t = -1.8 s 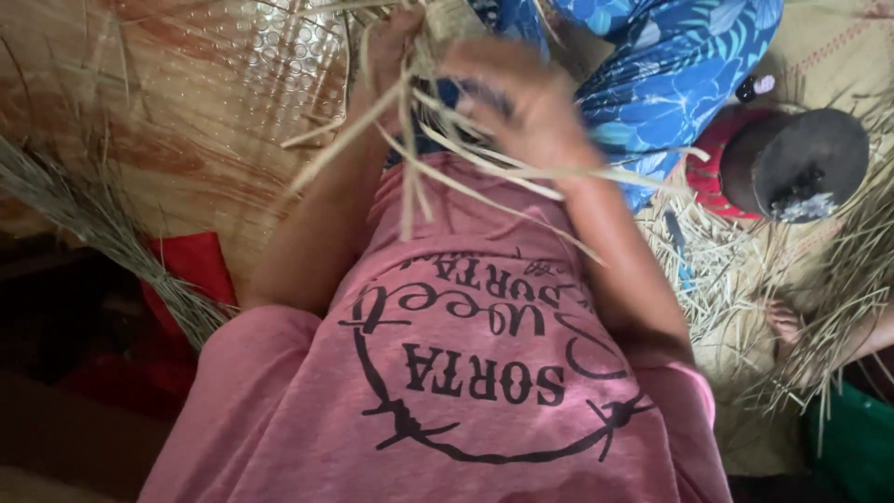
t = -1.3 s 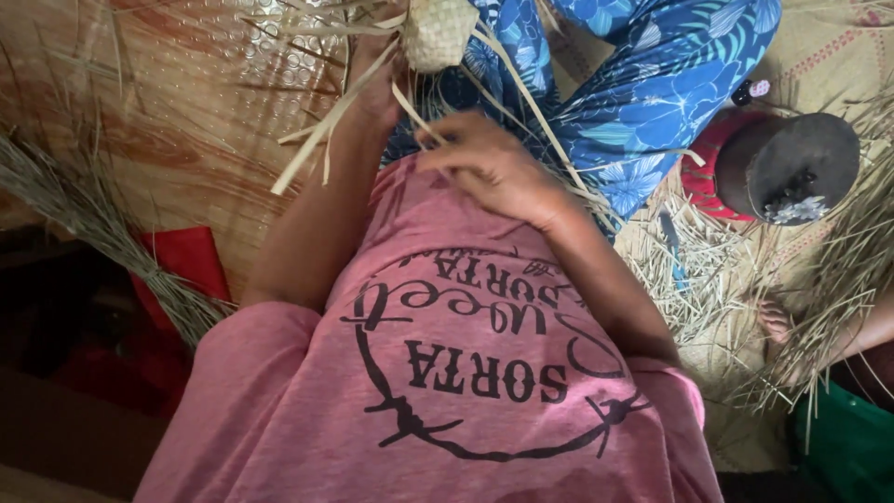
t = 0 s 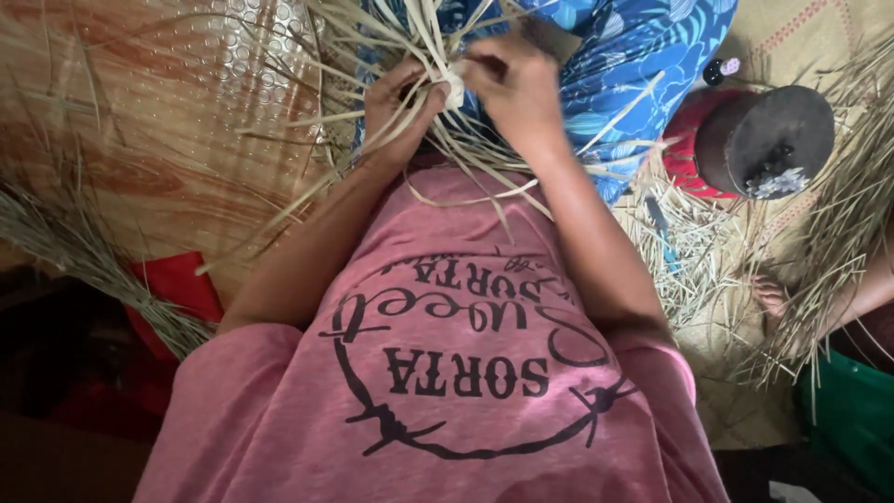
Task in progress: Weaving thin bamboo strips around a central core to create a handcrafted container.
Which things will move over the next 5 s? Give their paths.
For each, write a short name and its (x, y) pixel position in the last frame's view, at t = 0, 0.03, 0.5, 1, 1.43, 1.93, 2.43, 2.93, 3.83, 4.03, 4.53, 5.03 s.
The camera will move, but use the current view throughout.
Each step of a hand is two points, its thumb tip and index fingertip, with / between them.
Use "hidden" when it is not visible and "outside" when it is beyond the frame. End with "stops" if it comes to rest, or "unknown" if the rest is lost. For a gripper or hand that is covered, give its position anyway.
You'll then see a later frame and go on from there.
small woven bamboo container with loose strips: (447, 84) (448, 83) (436, 90) (434, 82) (434, 67) (448, 87) (451, 91) (451, 81) (440, 69) (436, 74) stops
left hand: (443, 94)/(441, 82) (443, 92)/(441, 79) (428, 83)/(418, 66) (438, 95)/(440, 93) (449, 104)/(447, 88) (448, 90)/(446, 81) (444, 82)/(449, 85) (443, 103)/(452, 92) (415, 122)/(406, 91) (415, 102)/(415, 84) (410, 65)/(394, 72) (412, 96)/(406, 94)
right hand: (465, 69)/(467, 56) (460, 67)/(462, 56) (448, 106)/(441, 98) (715, 172)/(687, 167) (415, 115)/(386, 106) unknown

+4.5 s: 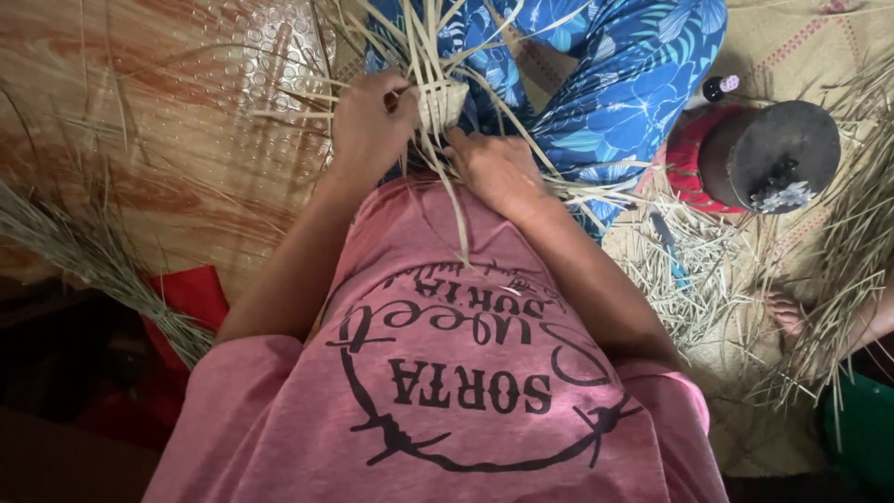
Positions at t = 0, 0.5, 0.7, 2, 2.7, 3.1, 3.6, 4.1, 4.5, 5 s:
left hand: (412, 90)/(397, 96) (414, 118)/(409, 116) (414, 119)/(414, 113) (407, 119)/(416, 109) (417, 114)/(429, 107) (423, 110)/(432, 105) (427, 105)/(431, 93) (442, 127)/(437, 131) (428, 104)/(431, 129) (436, 114)/(442, 113)
right hand: (450, 151)/(454, 140) (476, 121)/(473, 107) (441, 98)/(435, 87) (433, 96)/(418, 79) (433, 100)/(419, 85) (439, 85)/(426, 82) (440, 86)/(433, 71) (434, 79)/(430, 68) (462, 123)/(451, 119) (447, 72)/(445, 66)

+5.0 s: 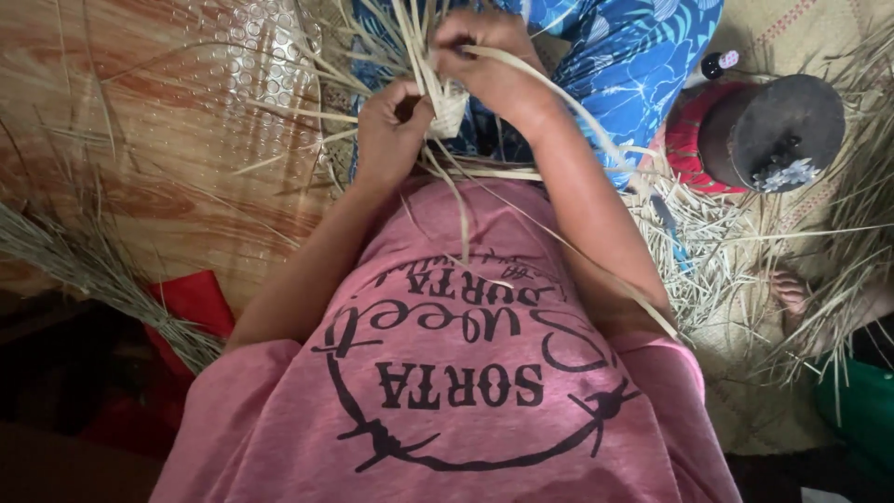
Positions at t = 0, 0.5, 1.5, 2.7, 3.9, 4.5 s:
small woven bamboo container with loose strips: (446, 110) (446, 119) (446, 125) (433, 93) (444, 103) (436, 90)
left hand: (427, 109)/(433, 108) (429, 110)/(438, 97) (433, 117)/(436, 128) (428, 87)/(418, 104) (442, 102)/(433, 105) (432, 123)/(414, 97)
right hand: (435, 65)/(434, 59) (448, 88)/(439, 78) (465, 113)/(453, 113) (495, 141)/(500, 170) (378, 156)/(372, 119) (449, 121)/(461, 120)

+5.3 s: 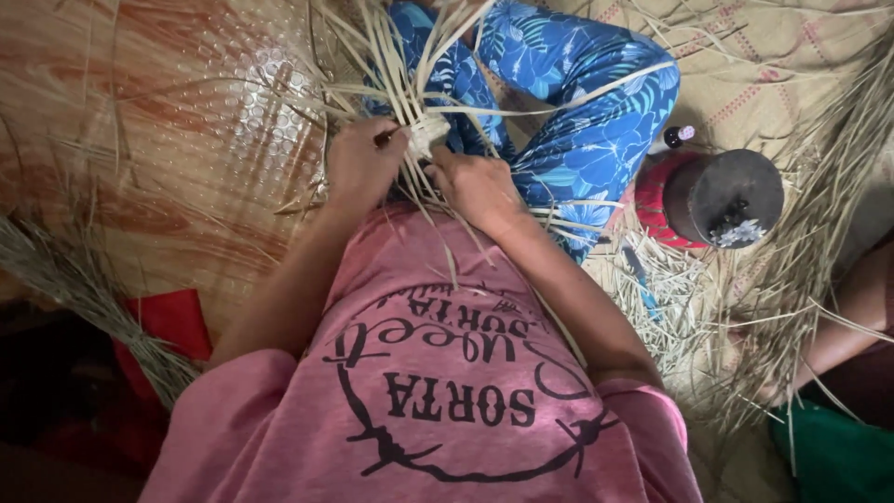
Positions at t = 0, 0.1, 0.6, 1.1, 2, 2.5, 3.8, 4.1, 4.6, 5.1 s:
small woven bamboo container with loose strips: (426, 133) (422, 136) (425, 145) (440, 158) (446, 155) (441, 159) (447, 153) (445, 155) (443, 153) (408, 117)
left hand: (403, 131)/(397, 134) (395, 129)/(399, 135) (407, 145)/(416, 148) (410, 143)/(426, 141) (429, 148)/(431, 149) (427, 145)/(435, 140) (434, 146)/(438, 134) (439, 155)/(447, 146) (438, 159)/(446, 150) (378, 102)/(384, 125)
right hand: (431, 170)/(443, 168) (441, 172)/(442, 171) (439, 157)/(433, 143) (433, 133)/(436, 122) (431, 117)/(427, 117) (456, 156)/(445, 147) (449, 129)/(444, 118) (442, 130)/(442, 122) (436, 110)/(437, 109) (406, 203)/(395, 202)

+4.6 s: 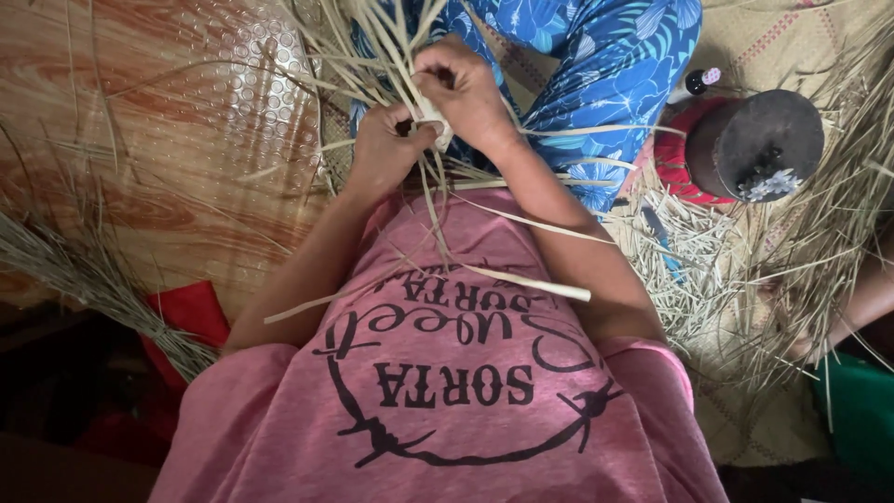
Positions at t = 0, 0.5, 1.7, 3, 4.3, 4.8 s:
small woven bamboo container with loose strips: (433, 126) (390, 89) (380, 88) (424, 93) (433, 103) (439, 110)
left hand: (428, 132)/(436, 122) (358, 77)/(367, 101) (357, 107)/(366, 98) (437, 106)/(424, 101) (434, 98)/(422, 55) (439, 103)/(425, 62)
right hand: (420, 79)/(420, 77) (396, 184)/(385, 184) (413, 98)/(407, 55) (460, 114)/(449, 104) (440, 90)/(438, 83) (442, 97)/(438, 85)

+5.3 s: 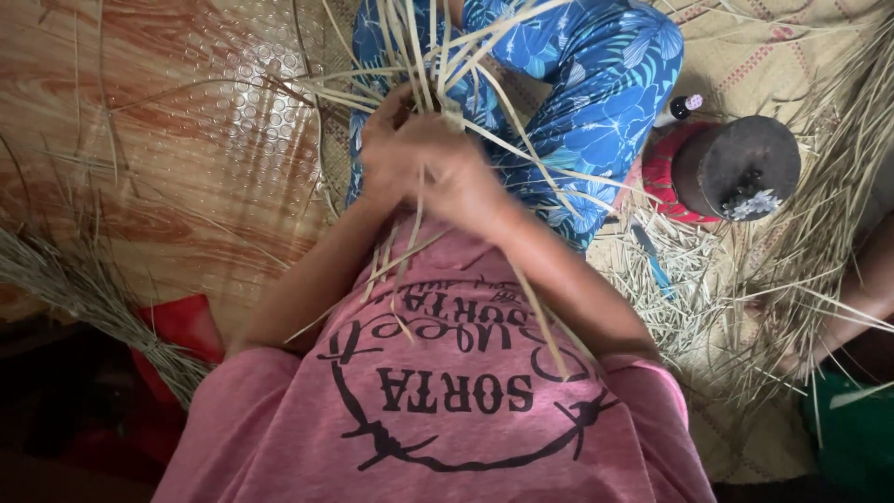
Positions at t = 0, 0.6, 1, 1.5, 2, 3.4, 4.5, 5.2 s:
small woven bamboo container with loose strips: (444, 117) (430, 125) (430, 129) (431, 138) (432, 138) (442, 132) stops
left hand: (437, 117)/(427, 87) (406, 118)/(403, 108) (413, 122)/(415, 123) (406, 125)/(412, 125) (414, 127)/(427, 126) (422, 128)/(432, 120) (422, 115)/(420, 143) (431, 134)/(441, 127)
right hand: (386, 174)/(375, 153) (456, 135)/(438, 108) (433, 130)/(425, 114) (427, 118)/(421, 107) (433, 130)/(422, 113) (443, 101)/(439, 96) (439, 111)/(433, 102) (430, 73)/(401, 44)

